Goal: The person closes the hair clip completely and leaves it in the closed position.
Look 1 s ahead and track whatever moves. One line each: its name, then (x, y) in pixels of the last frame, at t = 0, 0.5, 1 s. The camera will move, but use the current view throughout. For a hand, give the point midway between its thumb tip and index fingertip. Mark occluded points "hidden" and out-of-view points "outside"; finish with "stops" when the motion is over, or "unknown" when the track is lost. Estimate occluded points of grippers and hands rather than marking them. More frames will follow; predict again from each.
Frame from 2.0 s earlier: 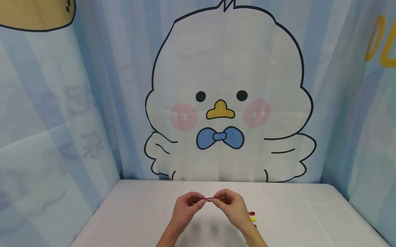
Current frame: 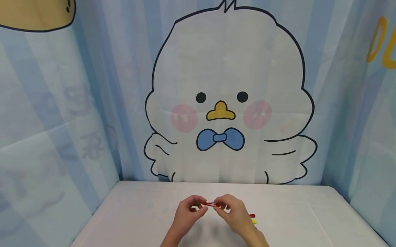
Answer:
red snap hair clip: (210, 204) (218, 203) (229, 204)
left hand: (208, 202) (202, 202) (194, 209)
right hand: (216, 204) (222, 203) (231, 204)

